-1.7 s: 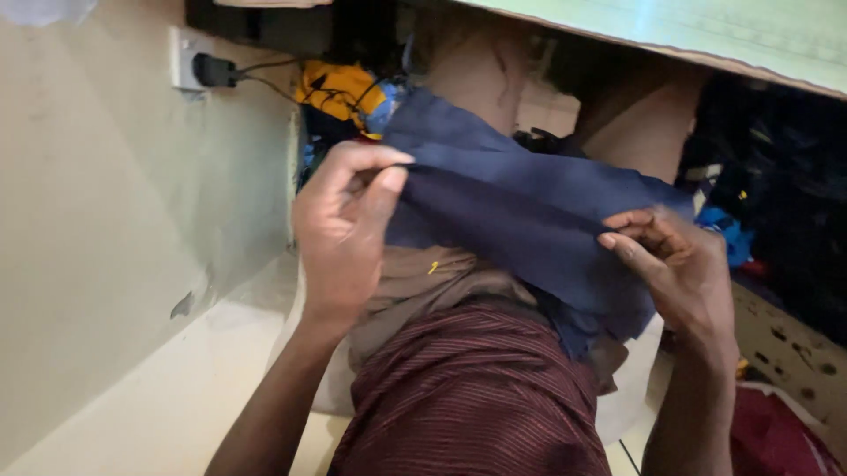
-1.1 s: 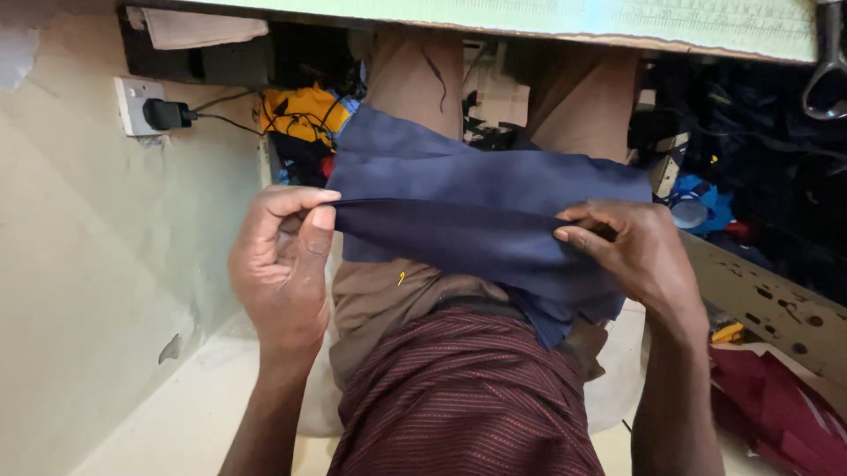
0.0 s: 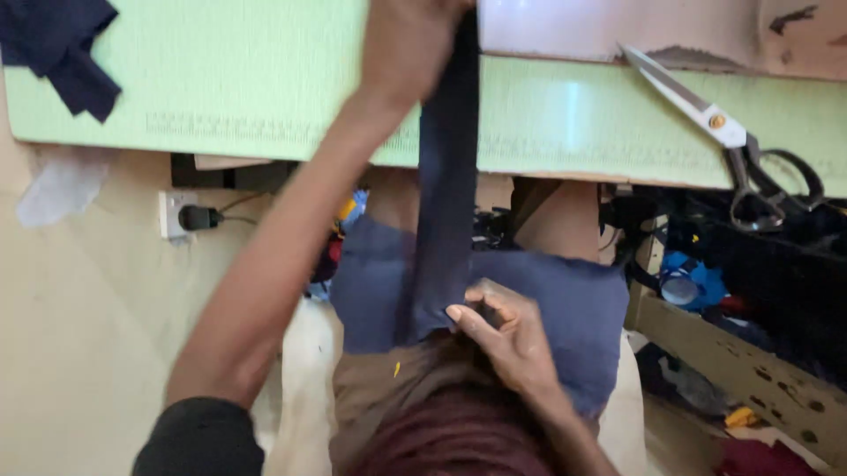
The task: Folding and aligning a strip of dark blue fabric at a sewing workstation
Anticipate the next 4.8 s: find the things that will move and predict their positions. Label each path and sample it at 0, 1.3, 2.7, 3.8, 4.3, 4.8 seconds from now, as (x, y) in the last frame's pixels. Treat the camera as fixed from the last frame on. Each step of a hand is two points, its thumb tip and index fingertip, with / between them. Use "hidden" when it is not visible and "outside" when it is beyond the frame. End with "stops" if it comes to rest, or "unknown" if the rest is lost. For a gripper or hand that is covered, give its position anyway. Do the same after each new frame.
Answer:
dark blue fabric strip: (447, 165) (467, 90) (455, 123) outside outside hidden
left hand: (477, 6)/(483, 9) (429, 139)/(443, 122) (436, 194)/(415, 174) (484, 65)/(494, 48) outside (337, 294)/(331, 281)
right hand: (452, 309)/(464, 316) (443, 255)/(470, 278) (454, 276)/(474, 248) (526, 59)/(512, 31) (543, 63)/(532, 49) (418, 298)/(415, 285)

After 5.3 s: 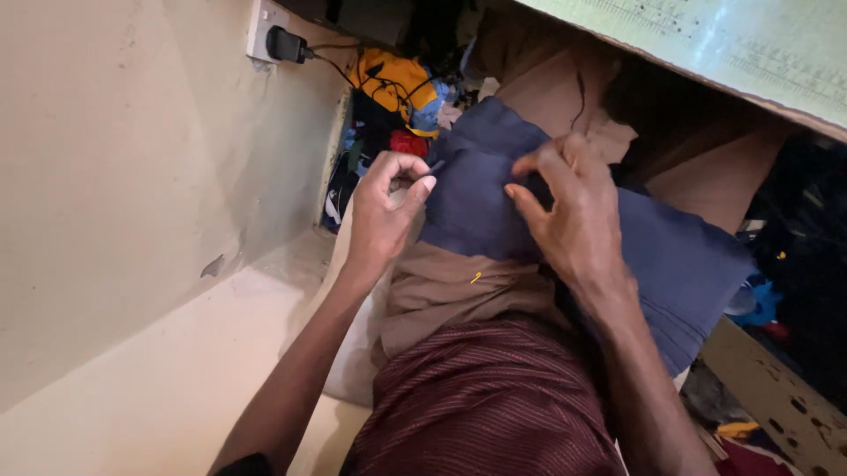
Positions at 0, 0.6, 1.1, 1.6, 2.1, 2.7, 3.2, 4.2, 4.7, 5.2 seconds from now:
stack of dark blue fabric pieces: (562, 231) (576, 228) (550, 268) (537, 307) (567, 272) (550, 247) (557, 240) (553, 234) (562, 226) (558, 227)
left hand: (432, 180)/(424, 170) (527, 238)/(545, 150) (500, 265)/(511, 226) (454, 312)/(494, 274) (494, 231)/(505, 193) (433, 139)/(435, 123) (413, 171)/(409, 134) (397, 162)/(395, 138) (439, 175)/(438, 159) (417, 149)/(424, 143)
right hand: (508, 183)/(518, 164) (633, 244)/(658, 207) (605, 329)/(613, 289) (610, 383)/(605, 335) (702, 336)/(711, 304) (742, 331)/(747, 329) (713, 267)/(726, 259) (443, 133)/(445, 123) (448, 296)/(443, 293) (434, 287)/(421, 279)

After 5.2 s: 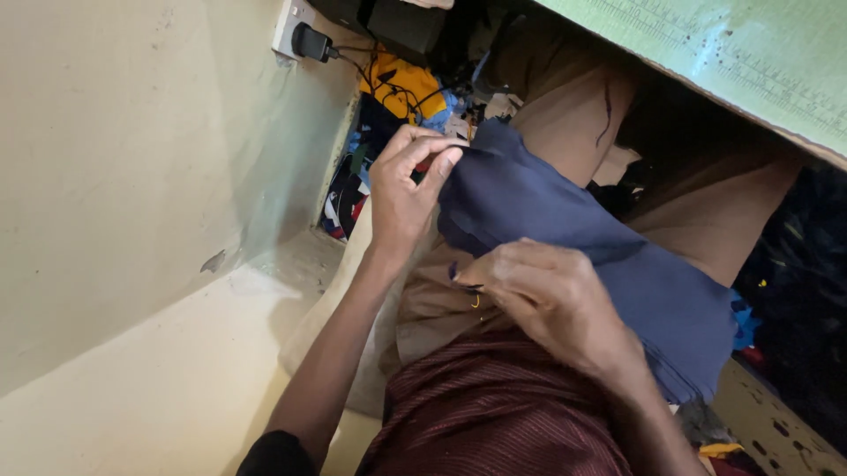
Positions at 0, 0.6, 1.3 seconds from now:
stack of dark blue fabric pieces: (582, 238) (613, 275) (623, 286)
left hand: (458, 150)/(463, 145) (489, 181)/(495, 171) (505, 185)/(513, 188)
right hand: (478, 288)/(461, 279) (509, 187)/(522, 187) (529, 226)/(557, 209)

